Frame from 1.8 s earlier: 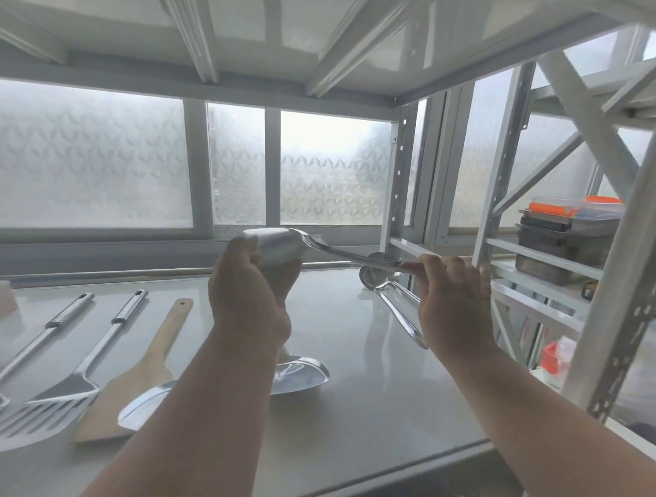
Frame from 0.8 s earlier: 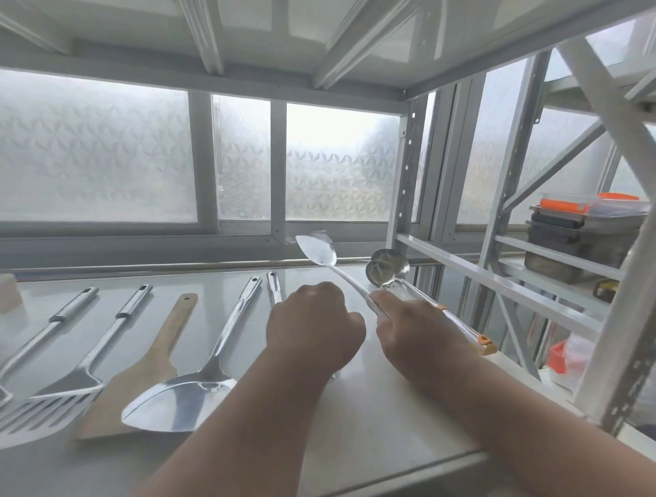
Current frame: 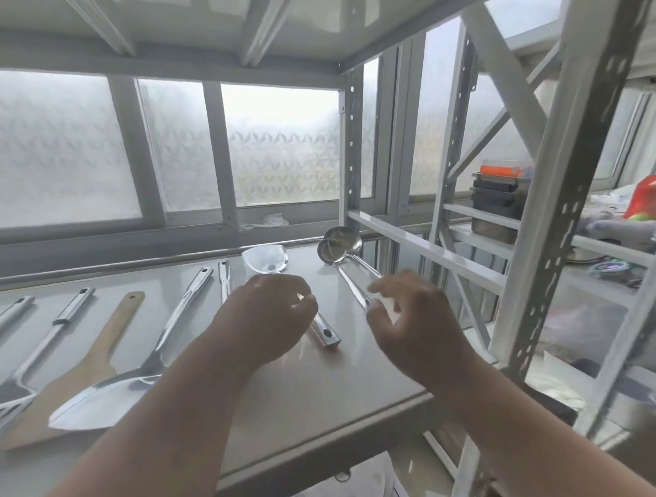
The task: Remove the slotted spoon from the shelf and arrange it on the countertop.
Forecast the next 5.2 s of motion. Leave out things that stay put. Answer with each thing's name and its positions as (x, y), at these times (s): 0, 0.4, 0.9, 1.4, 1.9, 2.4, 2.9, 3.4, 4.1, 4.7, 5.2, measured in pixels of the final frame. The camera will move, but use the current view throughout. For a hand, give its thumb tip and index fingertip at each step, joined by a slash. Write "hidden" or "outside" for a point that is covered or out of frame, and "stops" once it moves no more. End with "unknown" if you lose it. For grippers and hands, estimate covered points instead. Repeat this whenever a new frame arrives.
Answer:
steel spatula with long handle: (301, 298) (301, 298) (301, 298) (301, 298) (287, 284) (293, 285) (306, 285) (311, 284) (316, 283) stops
left hand: (310, 300)/(317, 315) (392, 321)/(378, 310) (379, 322)/(380, 330) (300, 330)/(284, 309) (252, 366)/(253, 357) (249, 364)/(254, 346) (246, 363)/(253, 346) (246, 365)/(253, 338) (244, 365)/(250, 349) stops
right hand: (374, 303)/(368, 291) (403, 310)/(401, 281) (410, 311)/(399, 298) (374, 321)/(359, 304) (307, 322)/(297, 322) (314, 323)/(308, 320) (321, 320)/(317, 314) (325, 319)/(321, 314) (331, 321)/(326, 315) (338, 322)/(333, 310) (338, 323)/(333, 308)

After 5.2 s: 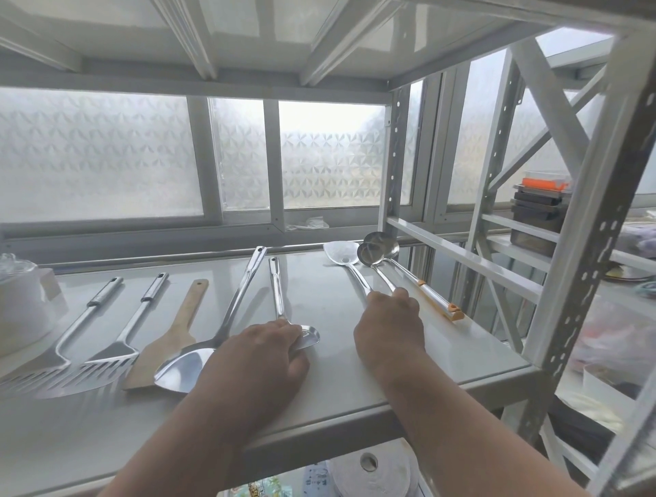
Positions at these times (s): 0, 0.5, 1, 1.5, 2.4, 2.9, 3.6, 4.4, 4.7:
steel spatula with long handle: (280, 309) (280, 309) (280, 309) (280, 310) (287, 265) (227, 252) (273, 235) (303, 295) (303, 292)
left hand: (299, 345)/(302, 332) (300, 344)/(303, 332) (299, 346)/(303, 336) (299, 346)/(302, 334) (266, 285)/(287, 288) (136, 239)/(155, 240) (292, 236)/(299, 249) (310, 318)/(318, 340) (313, 319)/(322, 327)
right hand: (378, 319)/(373, 306) (379, 319)/(374, 303) (379, 319)/(375, 303) (379, 317)/(375, 300) (350, 314)/(358, 268) (353, 276)/(375, 213) (319, 295)/(325, 329) (312, 332)/(334, 348) (310, 340)/(332, 348)

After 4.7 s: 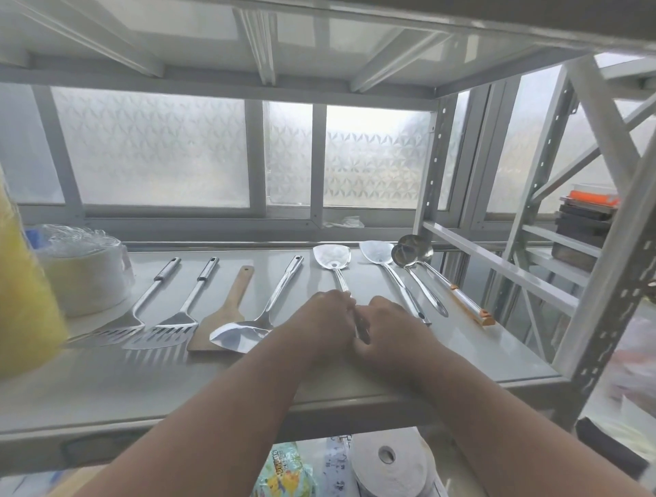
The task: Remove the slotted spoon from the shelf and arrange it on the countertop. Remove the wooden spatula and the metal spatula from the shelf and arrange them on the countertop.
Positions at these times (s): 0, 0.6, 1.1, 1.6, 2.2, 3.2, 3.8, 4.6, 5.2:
steel spatula with wide shiny blade: (266, 309) (266, 309) (266, 309) (266, 309) (266, 309) (266, 309) (266, 309) (250, 326) (255, 274)
left hand: (350, 309)/(356, 318) (350, 307)/(349, 312) (348, 312)/(352, 317) (349, 311)/(354, 317) (348, 311)/(352, 315) (347, 310)/(352, 313) (345, 312)/(353, 308) (289, 360)/(264, 350) (249, 288)/(264, 289)
right hand: (347, 328)/(366, 336) (363, 331)/(365, 333) (363, 331)/(358, 334) (366, 325)/(359, 332) (366, 323)/(358, 330) (362, 317)/(359, 327) (365, 326)/(364, 321) (338, 339)/(322, 310) (346, 333)/(332, 303)

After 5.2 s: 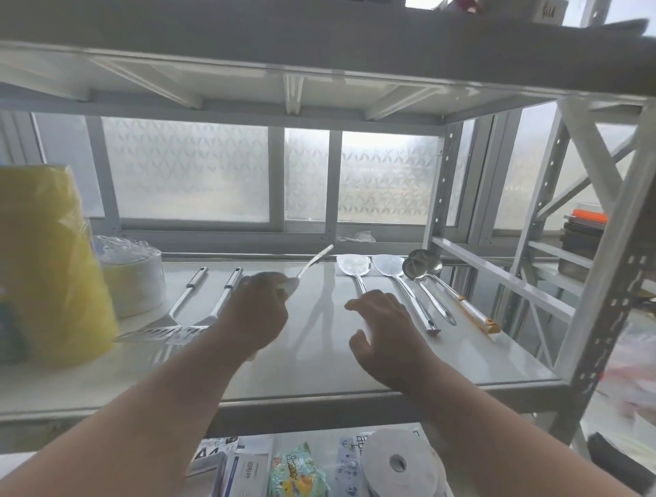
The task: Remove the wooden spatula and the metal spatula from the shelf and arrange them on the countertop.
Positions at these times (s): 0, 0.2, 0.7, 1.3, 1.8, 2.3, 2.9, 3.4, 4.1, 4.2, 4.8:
steel spatula with wide shiny blade: (298, 277) (305, 271) (314, 284) (312, 280) (323, 315) (318, 312) (314, 304) (317, 293) stops
left hand: (277, 294)/(289, 295) (277, 281)/(285, 268) (257, 268)/(271, 275) (304, 272)/(309, 270) (325, 307)/(328, 305) (318, 327)/(329, 320) (313, 315)/(322, 322) (318, 307)/(318, 315) (319, 304)/(327, 297) (319, 302)/(327, 300) (319, 301)/(323, 308)
right hand: (363, 336)/(350, 309) (386, 315)/(386, 277) (428, 296)/(427, 272) (351, 316)/(350, 346) (327, 318)/(323, 352) (318, 375)/(325, 373) (318, 351)/(318, 360) (322, 338)/(325, 347) (319, 330)/(325, 337) stops

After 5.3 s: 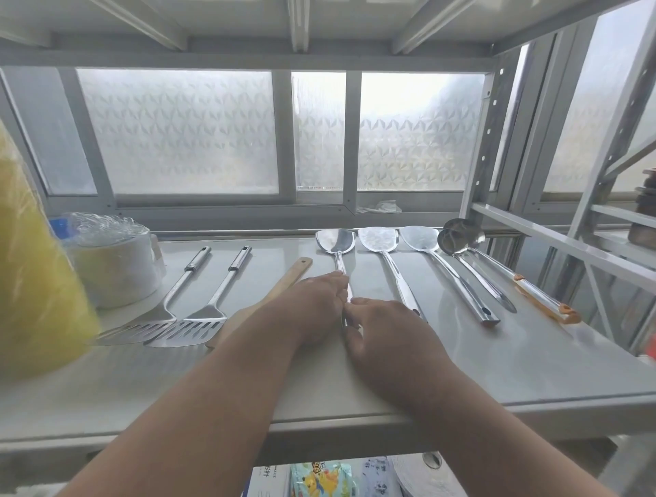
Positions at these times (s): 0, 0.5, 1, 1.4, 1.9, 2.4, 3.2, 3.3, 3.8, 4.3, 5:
wooden spatula: (261, 302) (261, 302) (261, 302) (279, 290) (270, 306) (301, 309) (278, 297) (282, 296) (281, 328) (275, 315) (288, 290)
left hand: (339, 286)/(343, 301) (334, 281)/(336, 303) (331, 283)/(333, 286) (281, 305)/(278, 289) (278, 306)/(261, 302) (297, 298)/(294, 315) (277, 279)/(243, 257) (282, 278)/(252, 263) (299, 301)/(294, 312) (288, 317)/(276, 336) (294, 300)/(290, 313)
right hand: (350, 321)/(354, 329) (347, 325)/(356, 333) (350, 330)/(351, 327) (354, 326)/(345, 306) (354, 324)/(346, 296) (353, 322)/(358, 250) (359, 327)/(332, 299) (352, 331)/(324, 295) (280, 402)/(297, 388) (279, 369)/(283, 384) (279, 364)/(295, 371)

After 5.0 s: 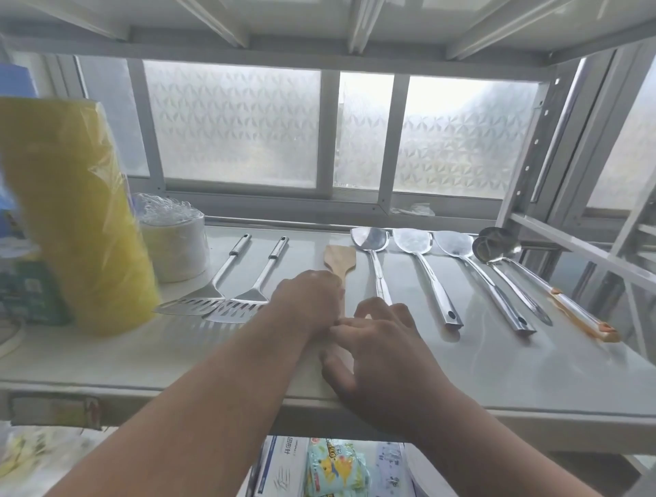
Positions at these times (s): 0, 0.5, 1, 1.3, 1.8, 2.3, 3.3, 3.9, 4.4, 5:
left hand: (334, 292)/(329, 303) (330, 292)/(337, 292) (331, 291)/(339, 296) (332, 288)/(340, 300) (332, 286)/(334, 301) (331, 284)/(339, 293) (337, 293)/(339, 298) (336, 294)/(339, 300) (309, 276)/(321, 265) (244, 312)/(253, 319)
right hand: (327, 348)/(337, 356) (319, 348)/(323, 329) (319, 348)/(322, 323) (320, 347)/(324, 320) (319, 350)/(329, 340) (318, 351)/(329, 340) (324, 350)/(327, 344) (337, 345)/(334, 338) (408, 329)/(394, 278) (407, 329)/(399, 284)

